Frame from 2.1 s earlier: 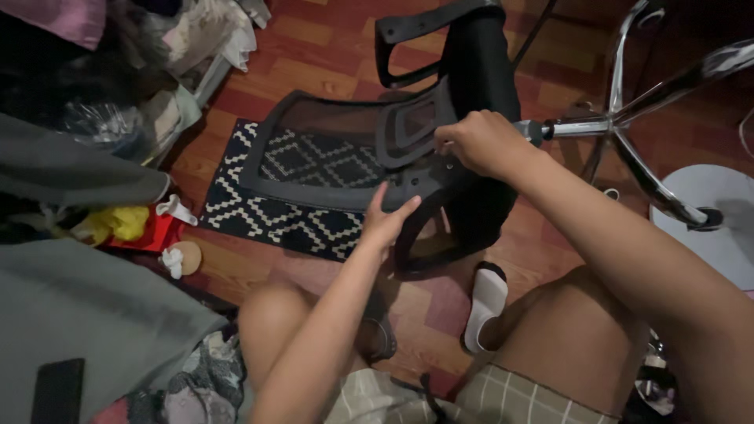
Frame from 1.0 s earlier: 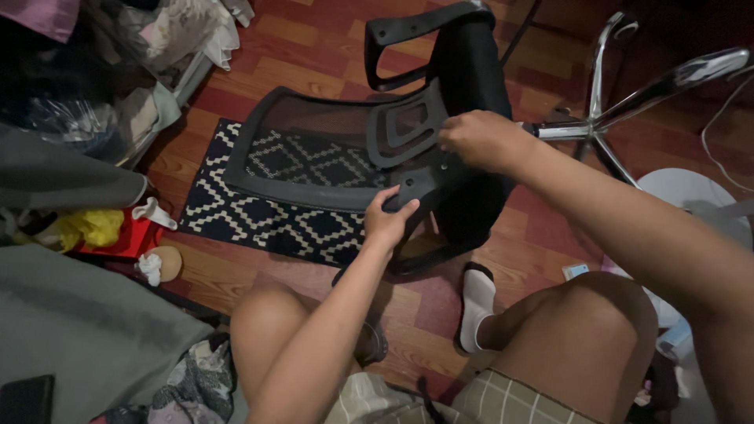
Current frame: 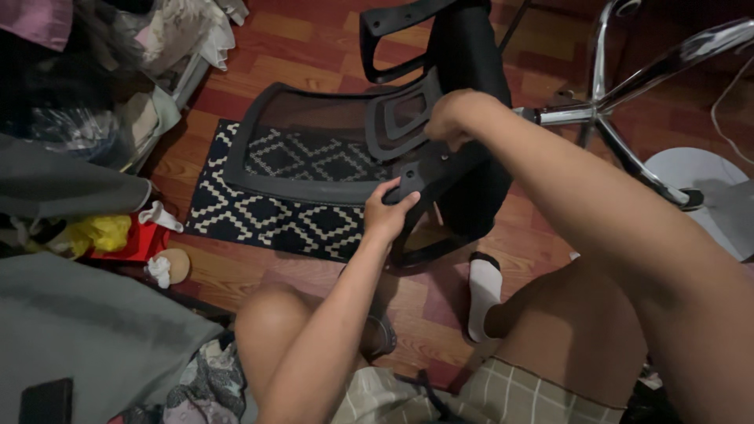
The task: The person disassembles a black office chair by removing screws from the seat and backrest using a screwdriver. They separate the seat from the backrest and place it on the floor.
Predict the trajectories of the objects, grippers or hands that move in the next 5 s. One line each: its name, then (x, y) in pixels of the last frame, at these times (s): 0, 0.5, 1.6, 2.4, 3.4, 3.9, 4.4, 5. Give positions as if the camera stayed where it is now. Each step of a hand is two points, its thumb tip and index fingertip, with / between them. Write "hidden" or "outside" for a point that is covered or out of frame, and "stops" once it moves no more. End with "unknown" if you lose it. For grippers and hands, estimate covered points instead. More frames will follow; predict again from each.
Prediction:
black mesh office chair: (428, 135) (428, 135) (427, 134) (427, 131) (427, 132) (442, 135) (446, 141) (448, 144)
left hand: (417, 195)/(402, 179) (416, 195)/(400, 179) (409, 197)/(397, 180) (407, 195)/(395, 179) (408, 195)/(396, 180) (410, 191)/(382, 184) (442, 144)/(425, 150) (423, 165)/(440, 148)
right hand: (456, 146)/(466, 145) (441, 136)/(450, 136) (462, 134)/(441, 132) (433, 122)/(444, 139) (438, 138)/(430, 137) (451, 151)/(443, 144) (466, 178)/(467, 143) (462, 186)/(469, 143)

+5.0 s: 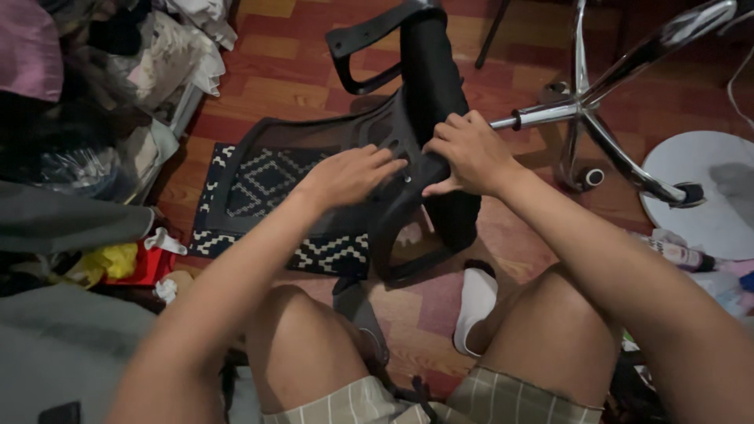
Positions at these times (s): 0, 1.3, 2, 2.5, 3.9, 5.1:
left hand: (386, 180)/(401, 161) (385, 157)/(394, 141) (386, 170)/(394, 161) (387, 169)/(392, 158) (395, 162)/(381, 172) (396, 169)/(394, 154)
right hand: (428, 197)/(431, 152) (396, 136)/(409, 135) (416, 159)/(404, 147) (406, 157)/(389, 144) (406, 161)/(401, 148) (401, 162)/(397, 148)

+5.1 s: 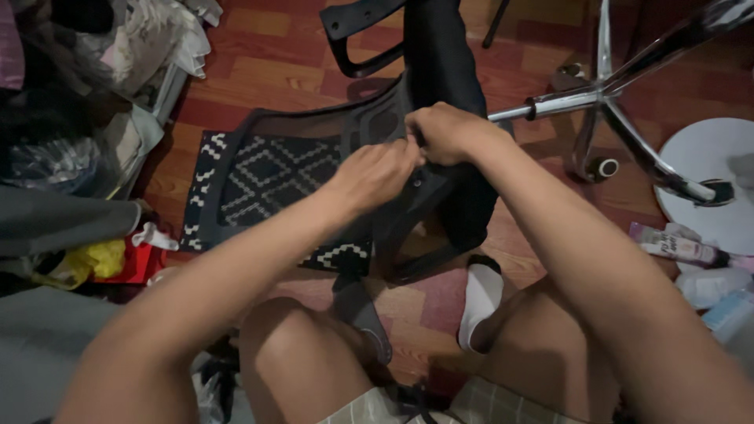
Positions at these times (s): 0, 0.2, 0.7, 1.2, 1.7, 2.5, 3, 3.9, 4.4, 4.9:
small metal hex-key screwdriver: (413, 138) (414, 141) (415, 148) hidden hidden (408, 149) (411, 149) (410, 153) (412, 147) (404, 145)
left hand: (420, 166)/(417, 149) (409, 163)/(405, 152) (393, 174)/(415, 150) (406, 168)/(408, 157) (399, 169)/(403, 154) (413, 159)/(395, 172) (412, 162)/(393, 160) (406, 159)/(395, 174) (407, 156)/(400, 160) (372, 158)/(381, 153)

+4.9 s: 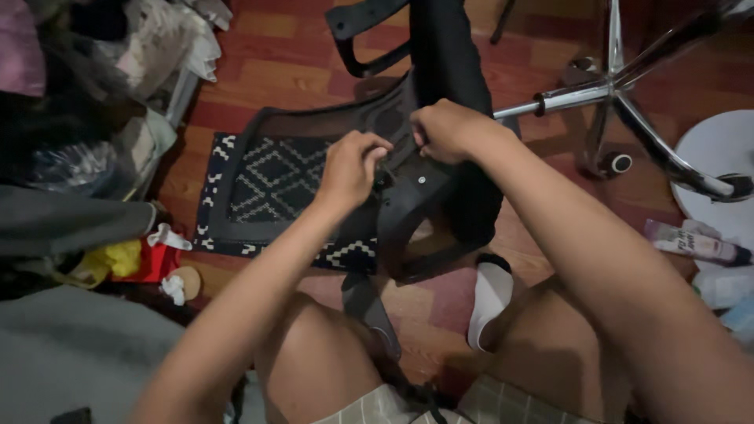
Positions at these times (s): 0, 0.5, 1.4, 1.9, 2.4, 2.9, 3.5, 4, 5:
left hand: (384, 149)/(392, 144) (399, 145)/(406, 142) (413, 144)/(418, 140) (406, 143)/(406, 134) (399, 161)/(405, 153) (400, 162)/(400, 155) (406, 170)/(408, 167) (404, 165)/(409, 163) (417, 170)/(411, 165)
right hand: (429, 153)/(427, 143) (420, 148)/(418, 137) (419, 146)/(412, 129) (420, 147)/(412, 130) (422, 146)/(417, 134) (419, 146)/(420, 136) (421, 148)/(419, 136) (416, 148)/(418, 120) (418, 140)/(436, 124)

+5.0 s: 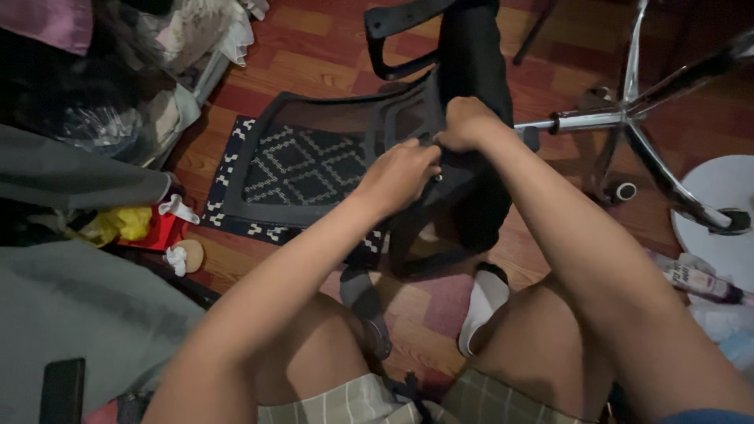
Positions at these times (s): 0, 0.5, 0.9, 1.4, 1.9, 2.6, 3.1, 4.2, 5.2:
left hand: (438, 168)/(432, 162) (422, 172)/(445, 156) (437, 165)/(433, 155) (448, 145)/(428, 155) (432, 141)/(430, 167) (439, 155)/(423, 167) (433, 186)/(439, 173) (439, 162)/(429, 164) (437, 168)/(418, 167)

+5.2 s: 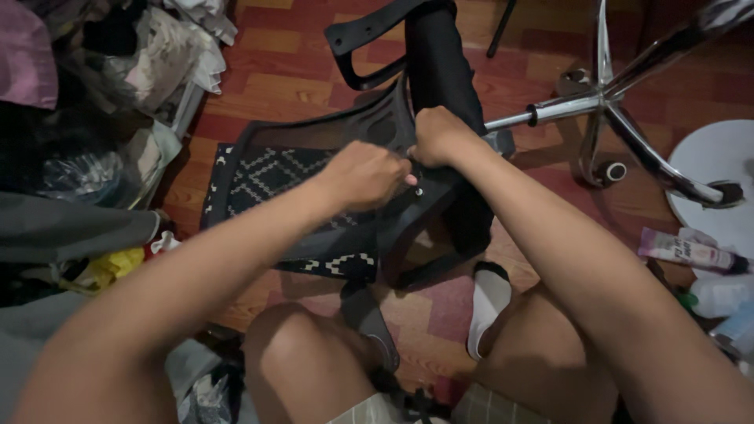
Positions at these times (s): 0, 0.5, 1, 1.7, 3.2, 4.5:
left hand: (411, 180)/(393, 181) (413, 173)/(392, 184) (413, 175)/(390, 185) (407, 174)/(388, 179) (398, 186)/(398, 175) (391, 188)/(402, 173)

